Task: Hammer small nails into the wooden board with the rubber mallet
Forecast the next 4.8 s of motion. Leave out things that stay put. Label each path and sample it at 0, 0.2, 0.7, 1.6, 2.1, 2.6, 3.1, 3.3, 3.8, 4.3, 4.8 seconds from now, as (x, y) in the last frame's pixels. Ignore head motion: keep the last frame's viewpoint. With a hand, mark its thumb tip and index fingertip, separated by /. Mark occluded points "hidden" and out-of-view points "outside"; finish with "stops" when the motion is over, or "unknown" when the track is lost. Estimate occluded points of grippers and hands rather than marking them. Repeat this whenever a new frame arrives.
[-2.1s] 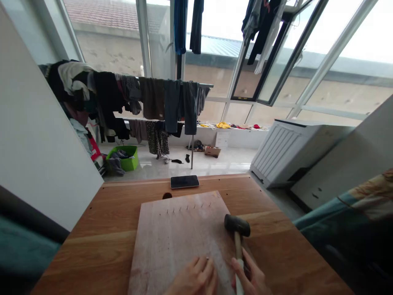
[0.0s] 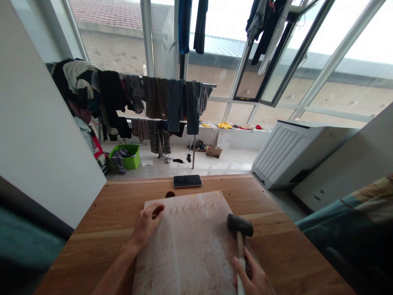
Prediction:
black rubber mallet: (240, 240) (238, 240) (201, 227) (174, 225) (194, 232) (216, 238) stops
pale wooden board: (187, 246) (187, 246) (187, 246) (187, 246) (187, 246) (191, 243) (244, 234) (249, 233) (216, 237) (194, 242) (194, 239)
small metal nail: (162, 209) (161, 209) (160, 211) (162, 210) (163, 210) (220, 198) (220, 198) (220, 198) (220, 198) (220, 198) hidden
left hand: (164, 210)/(165, 209) (162, 210)/(163, 208) (162, 211)/(164, 210) (163, 214)/(165, 203) (162, 211)/(162, 203) (145, 270)/(146, 254) (207, 272)/(213, 252) (215, 275)/(222, 254) (175, 258)/(181, 250) (167, 211)/(168, 200) (177, 207)/(178, 199)
right hand: (237, 255)/(237, 246) (236, 255)/(237, 246) (199, 248)/(200, 232) (177, 246)/(176, 225) unknown

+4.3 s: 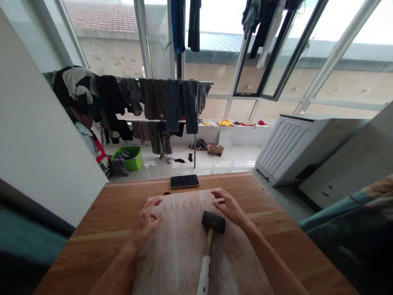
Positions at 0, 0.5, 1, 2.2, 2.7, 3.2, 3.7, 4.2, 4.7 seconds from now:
pale wooden board: (189, 243) (189, 240) (189, 240) (189, 242) (144, 246) (132, 251) (179, 243) (184, 240) (184, 240)
left hand: (162, 213)/(163, 202) (173, 208)/(174, 200) (179, 205)/(181, 206) (149, 269)/(155, 250) (94, 265)/(101, 253) (84, 269)/(86, 254) (159, 245)/(162, 222) (190, 232)/(199, 215) (194, 227)/(201, 212)
right hand: (215, 202)/(210, 195) (208, 202)/(200, 198) (200, 202)/(195, 204) (239, 228)/(237, 218) (201, 252)/(197, 231) (184, 259)/(179, 243) (217, 251)/(215, 232) (195, 267)/(200, 245) (224, 259)/(225, 235)

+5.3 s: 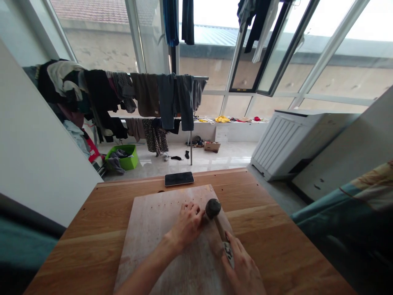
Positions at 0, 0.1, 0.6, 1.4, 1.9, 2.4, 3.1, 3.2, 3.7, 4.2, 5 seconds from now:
black rubber mallet: (220, 228) (221, 227) (227, 226) (227, 225) (227, 223) (228, 223) (228, 224) (228, 224) (223, 214) (215, 206) (208, 209)
small metal nail: hidden hidden hidden (193, 200) (197, 201) (200, 198) stops
left hand: (203, 222)/(205, 217) (201, 221)/(204, 219) (199, 217)/(205, 218) (196, 197)/(201, 197) (195, 201)/(201, 202) (197, 197)/(199, 202) (201, 199)/(204, 200) stops
right hand: (226, 250)/(223, 233) (226, 250)/(224, 234) (228, 249)/(225, 232) (229, 248)/(226, 232) (229, 247)/(226, 233) (229, 247)/(227, 233) (229, 247)/(227, 231) (227, 245)/(226, 229) (221, 228)/(222, 215) (217, 223)/(218, 206) (214, 226)/(215, 208)

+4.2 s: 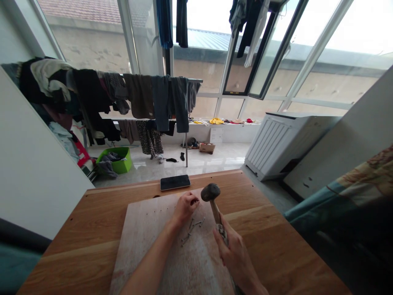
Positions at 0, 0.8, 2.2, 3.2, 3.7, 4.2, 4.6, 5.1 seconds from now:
black rubber mallet: (216, 215) (211, 216) (217, 227) (216, 226) (204, 216) (209, 217) (221, 226) (221, 226)
left hand: (198, 202)/(200, 204) (198, 203)/(201, 204) (189, 217)/(190, 216) (190, 201)/(194, 200) (189, 204)/(193, 195) (190, 204)/(192, 194) (205, 227)/(208, 220) (197, 216)/(203, 216)
right hand: (216, 228)/(216, 210) (213, 231)/(213, 212) (217, 242)/(218, 226) (216, 242)/(217, 226) (205, 229)/(205, 213) (210, 231)/(211, 214) (223, 241)/(221, 222) (221, 240)/(220, 222)

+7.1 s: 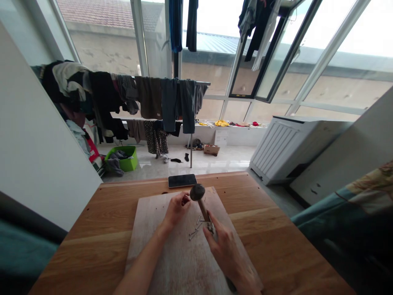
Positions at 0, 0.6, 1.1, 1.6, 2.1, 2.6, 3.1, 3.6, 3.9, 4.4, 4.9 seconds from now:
black rubber mallet: (204, 213) (208, 216) (218, 224) (218, 225) (205, 219) (194, 216) (220, 225) (221, 225) (221, 224) (220, 224) (192, 219)
left hand: (189, 203)/(192, 197) (188, 204)/(188, 201) (199, 219)/(204, 215) (183, 200)/(184, 201) (182, 203)/(184, 197) (181, 205)/(184, 195) (205, 222)/(208, 223) (198, 213)/(204, 214) (174, 200)/(175, 200) (175, 204)/(178, 203) (175, 204)/(177, 197)
right hand: (206, 226)/(206, 209) (210, 231)/(209, 214) (221, 239)/(220, 224) (219, 239)/(219, 224) (207, 234)/(207, 218) (196, 228)/(196, 213) (221, 236)/(220, 224) (221, 238)/(221, 224) (221, 236)/(221, 224) (221, 237)/(222, 224) (193, 234)/(194, 217)

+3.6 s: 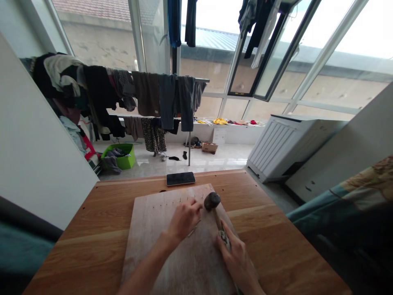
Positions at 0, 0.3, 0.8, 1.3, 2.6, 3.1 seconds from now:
black rubber mallet: (219, 222) (219, 222) (218, 221) (190, 217) (212, 223) (212, 224)
left hand: (196, 211)/(202, 211) (172, 198)/(173, 198) (173, 202)/(176, 202) (173, 202)/(175, 195) (197, 224)/(205, 224) (164, 204)/(170, 201)
right hand: (219, 235)/(219, 221) (219, 234)/(219, 221) (220, 234)/(220, 221) (191, 232)/(192, 215) (214, 239)/(213, 223) (214, 239)/(213, 223)

